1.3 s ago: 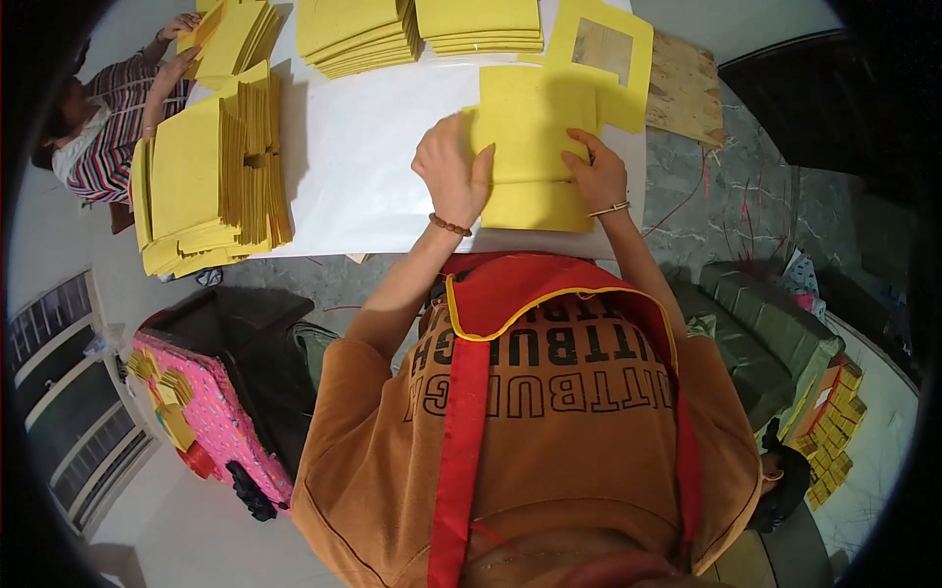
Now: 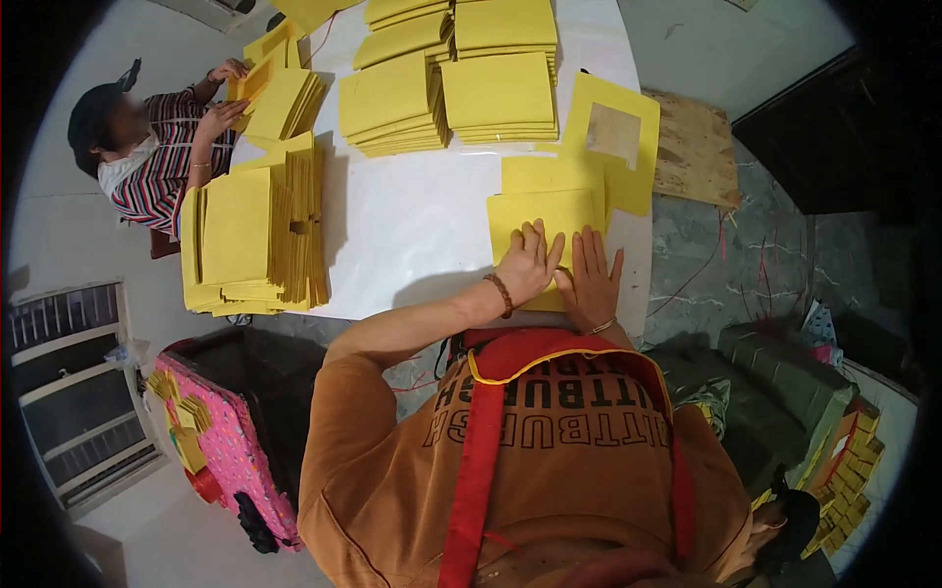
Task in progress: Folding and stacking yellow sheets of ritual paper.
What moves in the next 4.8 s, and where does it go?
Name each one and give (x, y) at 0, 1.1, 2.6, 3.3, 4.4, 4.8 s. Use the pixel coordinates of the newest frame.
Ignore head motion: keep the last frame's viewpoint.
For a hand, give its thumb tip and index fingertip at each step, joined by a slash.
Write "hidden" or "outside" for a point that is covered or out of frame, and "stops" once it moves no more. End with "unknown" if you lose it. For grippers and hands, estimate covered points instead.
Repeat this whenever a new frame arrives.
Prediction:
folded yellow paper bundle: (542, 243) (501, 100) stops
yellow paper sheets with silver foil: (552, 176) (552, 176) (568, 217) (560, 227) stops
left hand: (545, 263)/(553, 233) (506, 137)/(508, 101) (572, 210)/(568, 210) (554, 209)/(557, 214) (551, 207)/(555, 201) (551, 218)/(536, 176)
right hand: (560, 271)/(581, 236) (579, 259)/(584, 234) (552, 262)/(579, 222) (603, 227)/(603, 207) (572, 246)/(572, 222) (554, 255)/(566, 216)

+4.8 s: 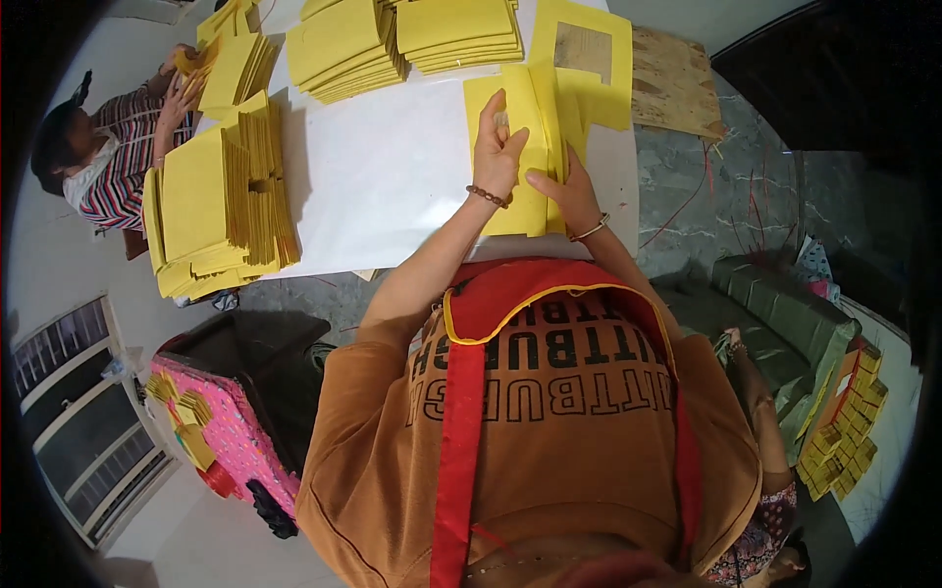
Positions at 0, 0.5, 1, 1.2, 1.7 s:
left hand: (524, 139)/(503, 97) (542, 129)/(526, 100) (530, 126)/(525, 108) (520, 124)/(512, 98) (545, 130)/(531, 105)
right hand: (531, 174)/(540, 135) (528, 158)/(545, 125) (546, 152)/(548, 127) stops

